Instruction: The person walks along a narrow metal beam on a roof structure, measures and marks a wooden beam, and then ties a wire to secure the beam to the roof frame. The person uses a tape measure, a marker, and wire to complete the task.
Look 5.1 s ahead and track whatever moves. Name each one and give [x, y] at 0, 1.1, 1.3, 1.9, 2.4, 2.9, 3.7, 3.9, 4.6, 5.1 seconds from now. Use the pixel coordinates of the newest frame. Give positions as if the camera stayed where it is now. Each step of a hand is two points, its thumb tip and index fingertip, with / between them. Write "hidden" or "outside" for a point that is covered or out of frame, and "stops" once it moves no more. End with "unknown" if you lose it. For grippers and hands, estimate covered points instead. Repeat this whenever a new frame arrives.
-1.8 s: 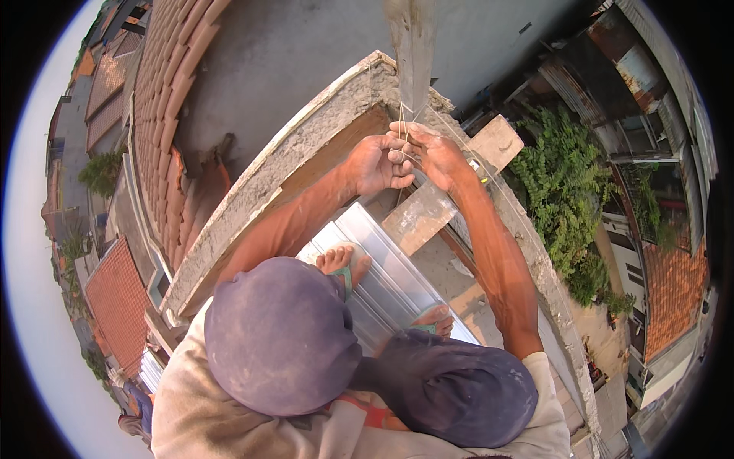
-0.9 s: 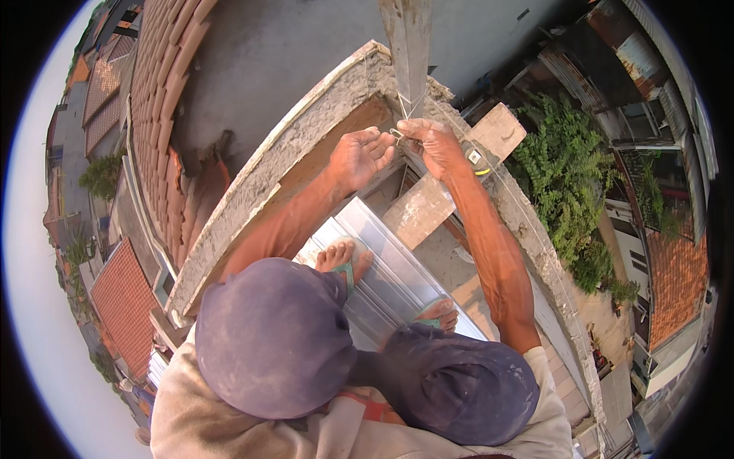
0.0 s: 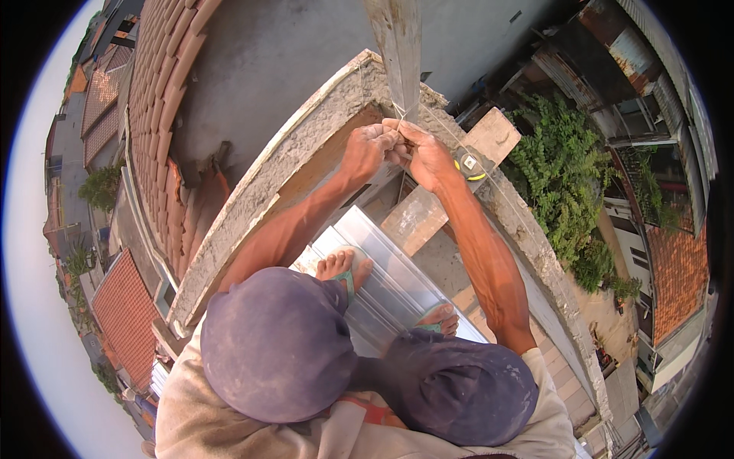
yellow and grey tape measure: [470, 165] [470, 165] [470, 165] [470, 165] [470, 165] [462, 168] [463, 229] [482, 281] [393, 412] outside
thin tie wire: [398, 130] [399, 125] [403, 132] [423, 170] [435, 177] hidden hidden hidden hidden hidden
left hand: [397, 135]/[401, 141] [396, 128]/[396, 131] [391, 120]/[398, 128] [393, 109]/[402, 118] [388, 103]/[407, 119] [388, 157]/[387, 167] [369, 203]/[369, 212] [359, 202]/[359, 222] [280, 434]/[288, 327] outside/[443, 457]
right hand: [399, 126]/[392, 124] [406, 119]/[403, 125] [417, 148]/[414, 152] [449, 215]/[449, 212] [469, 202]/[471, 200] [459, 178]/[474, 143] [441, 232]/[456, 209] [463, 274]/[477, 260] [384, 409]/[391, 407] outside

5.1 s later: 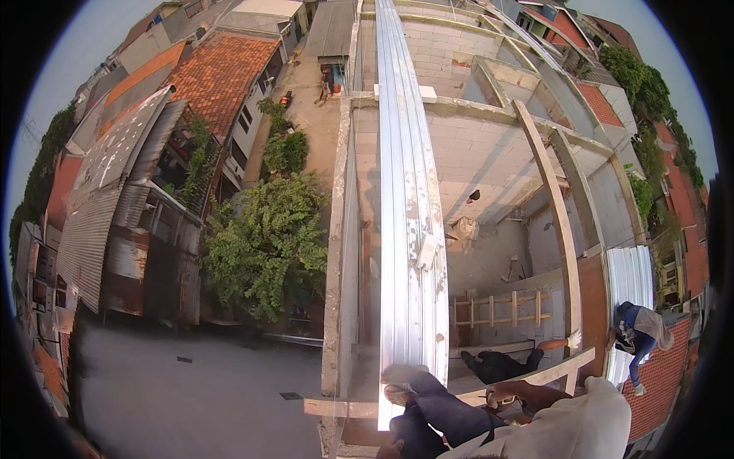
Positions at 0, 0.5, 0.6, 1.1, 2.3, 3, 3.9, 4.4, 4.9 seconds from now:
yellow and grey tape measure: [495, 399] [500, 395] [502, 397] [503, 407] hidden hidden [511, 208] [494, 140] [478, 95]
left hand: [401, 428]/[387, 420] [380, 419]/[376, 413] [373, 424]/[371, 417] [360, 417]/[362, 414] [362, 388]/[362, 385] [365, 329]/[365, 322] [391, 169]/[390, 172] [402, 126]/[399, 133] [391, 97]/[390, 101]
right hand: [478, 400]/[480, 386] [475, 393]/[478, 378] [482, 399]/[485, 385] [489, 408]/[487, 394] [494, 395]/[495, 386] [488, 374]/[492, 367] [507, 208]/[509, 209] [492, 184]/[494, 189] [471, 95]/[475, 98]

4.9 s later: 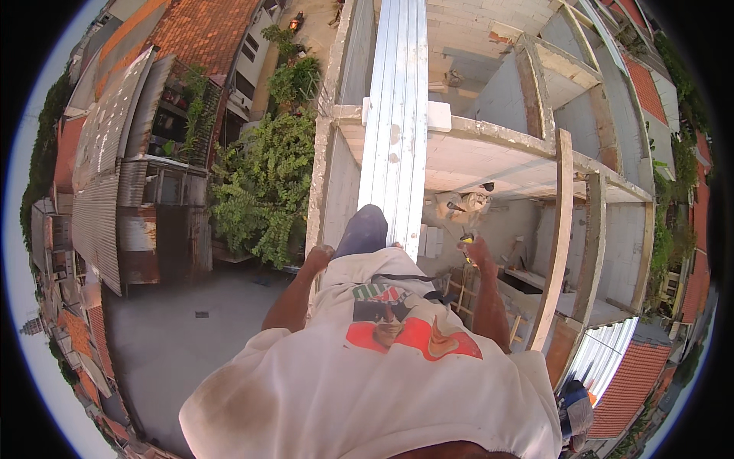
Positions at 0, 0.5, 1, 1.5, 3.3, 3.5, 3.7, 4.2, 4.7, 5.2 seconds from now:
yellow and grey tape measure: [468, 249] [466, 231] hidden hidden hidden outside outside outside outside outside
left hand: [334, 256]/[333, 257] [343, 200]/[341, 203] [360, 64]/[361, 68] [360, 56]/[359, 54] outside outside outside outside outside outside
right hand: [458, 246]/[468, 237] [456, 221]/[463, 216] [454, 151]/[461, 154] [457, 101]/[462, 107] outside outside outside outside outside outside

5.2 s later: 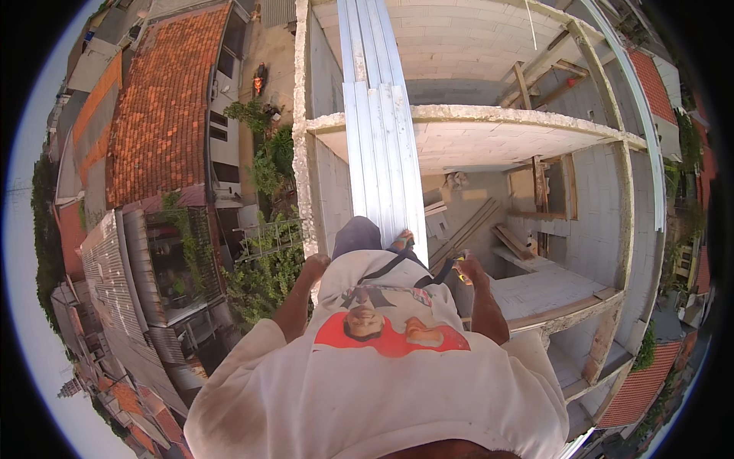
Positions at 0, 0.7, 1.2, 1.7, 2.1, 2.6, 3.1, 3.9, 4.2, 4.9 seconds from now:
yellow and grey tape measure: [461, 271] hidden hidden hidden [427, 20] hidden hidden outside hidden hidden
left hand: [330, 265]/[331, 262] [323, 150]/[325, 151] [331, 58]/[333, 62] [315, 87]/[314, 85] [329, 77]/[329, 77] [322, 19]/[322, 20] outside outside outside outside
right hand: [451, 266]/[462, 253] [449, 199]/[457, 198] [435, 152]/[443, 155] [430, 86]/[437, 90] [420, 20]/[427, 22] [413, 8]/[418, 12] outside outside outside outside

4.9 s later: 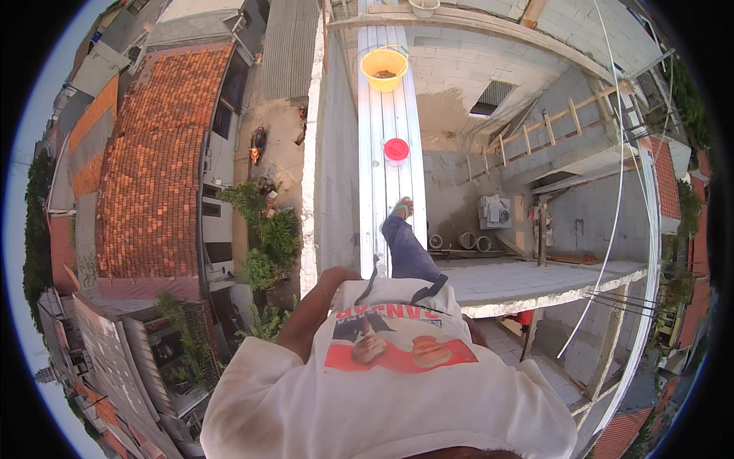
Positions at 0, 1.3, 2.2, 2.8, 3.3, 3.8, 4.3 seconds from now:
yellow and grey tape measure: hidden [469, 88] [450, 47] [440, 28] outside outside outside
left hand: [360, 291]/[357, 289] [338, 121]/[342, 121] [331, 67]/[332, 73] outside [328, 3]/[325, 9] outside/[347, 4] outside/[338, 0]
right hand: [453, 326]/[460, 320] [461, 84]/[468, 86] [454, 76]/[464, 84] [433, 22]/[441, 29] outside outside outside

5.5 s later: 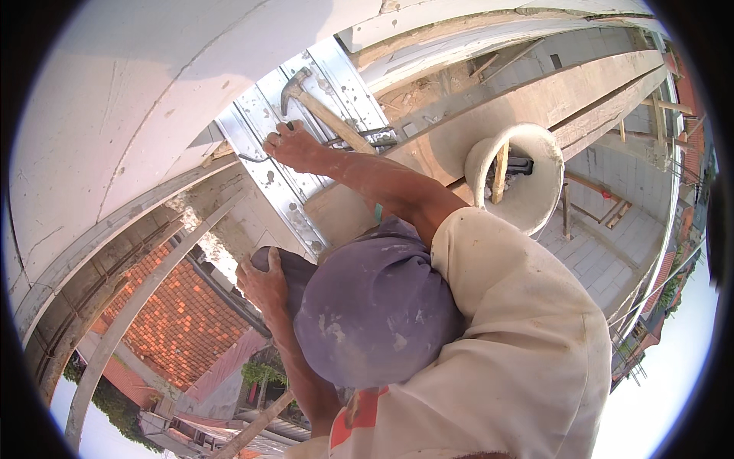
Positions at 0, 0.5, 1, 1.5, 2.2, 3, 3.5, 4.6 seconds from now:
yellow and grey tape measure: [279, 140] [296, 137] stops
short wooden-handled tool: [500, 170] [500, 170] [500, 170] [508, 195] [534, 194] stops
black plastic tool: [518, 165] [518, 165] [518, 165] [518, 165] [503, 195] hidden hidden hidden
left hand: [273, 253]/[246, 258] [282, 206]/[270, 194] [300, 191]/[294, 181] [296, 187]/[290, 174] [298, 187]/[292, 174] [295, 186]/[289, 175] [296, 185]/[289, 175] [341, 147]/[338, 140]
right hand: [286, 155]/[271, 146] [300, 172]/[294, 154] [520, 180]/[520, 172] [501, 196]/[492, 186] [518, 203]/[511, 187] [485, 175]/[493, 148] [494, 174]/[497, 149] [523, 166]/[526, 159]

